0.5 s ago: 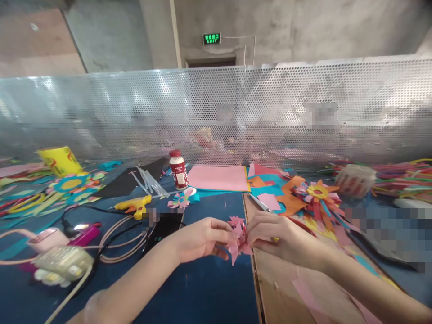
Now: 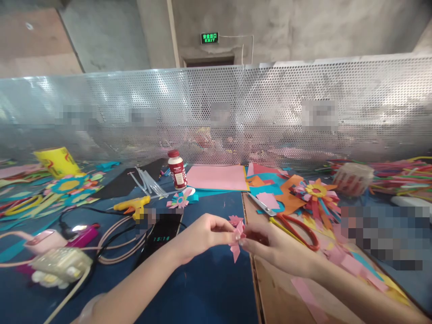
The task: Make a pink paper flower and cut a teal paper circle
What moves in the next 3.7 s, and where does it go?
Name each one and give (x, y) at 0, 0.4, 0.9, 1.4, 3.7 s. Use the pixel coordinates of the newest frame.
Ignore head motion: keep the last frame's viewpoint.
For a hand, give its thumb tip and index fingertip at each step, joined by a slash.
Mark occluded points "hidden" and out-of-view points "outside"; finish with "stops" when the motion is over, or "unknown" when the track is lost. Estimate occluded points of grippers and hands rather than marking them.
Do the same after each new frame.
pink paper flower: (237, 240) (235, 244) (247, 256) (247, 258) (202, 238)
yellow hot glue gun: (134, 206) (134, 206) (134, 206) (134, 206) (120, 170)
left hand: (240, 239)/(239, 245) (237, 244)/(236, 250) (245, 277)/(245, 271) (245, 279)/(247, 273) (201, 244)/(198, 243)
right hand: (241, 243)/(242, 251) (242, 246)/(243, 253) (260, 263)/(256, 265) (259, 259)/(249, 252) (133, 186)/(131, 191)

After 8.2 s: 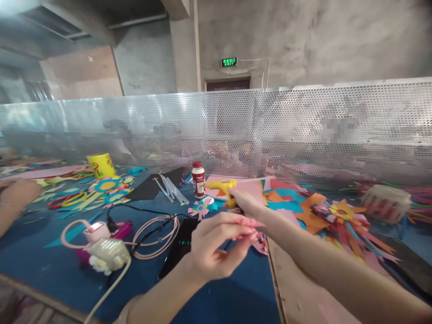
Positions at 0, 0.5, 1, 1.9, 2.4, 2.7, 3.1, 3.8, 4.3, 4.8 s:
pink paper flower: (250, 225) (231, 210) (223, 199) (248, 220) (248, 218) (247, 217) (247, 219) stops
yellow hot glue gun: (222, 188) (180, 197) (146, 205) stops
left hand: (246, 235)/(253, 235) (230, 217)/(235, 214) (223, 205)/(228, 202) (248, 229)/(251, 229) (244, 221)/(247, 220) (244, 223)/(247, 222) (245, 221)/(246, 226) (245, 222)/(247, 227) (246, 223)/(246, 230) (247, 223)/(246, 232)

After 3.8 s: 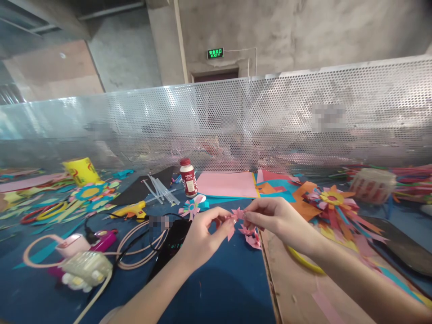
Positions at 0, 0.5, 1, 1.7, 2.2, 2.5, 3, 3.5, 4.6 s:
right hand: (245, 214)/(245, 223) (244, 214)/(243, 222) (244, 216)/(243, 224) (244, 215)/(244, 214) (247, 217)/(242, 219) (249, 218)/(241, 222) (246, 216)/(241, 218) (245, 213)/(244, 213) (244, 215)/(248, 226)

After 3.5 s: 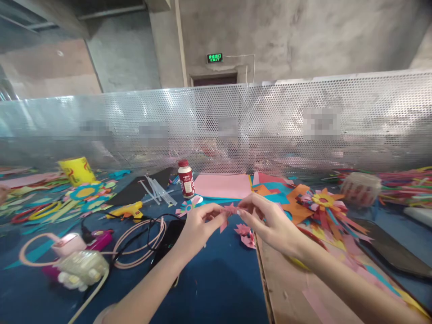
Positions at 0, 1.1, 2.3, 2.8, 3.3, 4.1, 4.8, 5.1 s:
pink paper flower: (228, 213) (230, 217) (236, 232) (245, 243) (233, 226) (231, 225) (232, 229) (232, 231)
folded pink paper petal: hidden hidden hidden hidden (243, 228) (242, 214) (237, 218) (236, 220)
left hand: (229, 213)/(229, 221) (234, 216)/(233, 227) (238, 229)/(239, 230) (245, 237)/(245, 233) (233, 222)/(232, 224) (232, 221)/(231, 219) (233, 225)/(235, 224) (233, 228)/(235, 228)
right hand: (241, 213)/(239, 212) (240, 215)/(243, 225) (246, 227)/(245, 232) (250, 231)/(250, 237) (244, 226)/(244, 227) (241, 213)/(244, 216) (240, 217)/(238, 208) (243, 219)/(240, 209)

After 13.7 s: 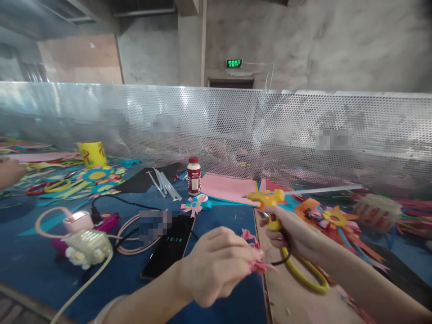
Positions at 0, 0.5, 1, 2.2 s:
pink paper flower: (261, 265) (223, 224) (225, 213) (227, 209)
yellow hot glue gun: (266, 200) (208, 200) (162, 200) (162, 200)
left hand: (247, 264)/(257, 274) (220, 224)/(226, 229) (224, 214)/(225, 215) (228, 206)/(224, 198)

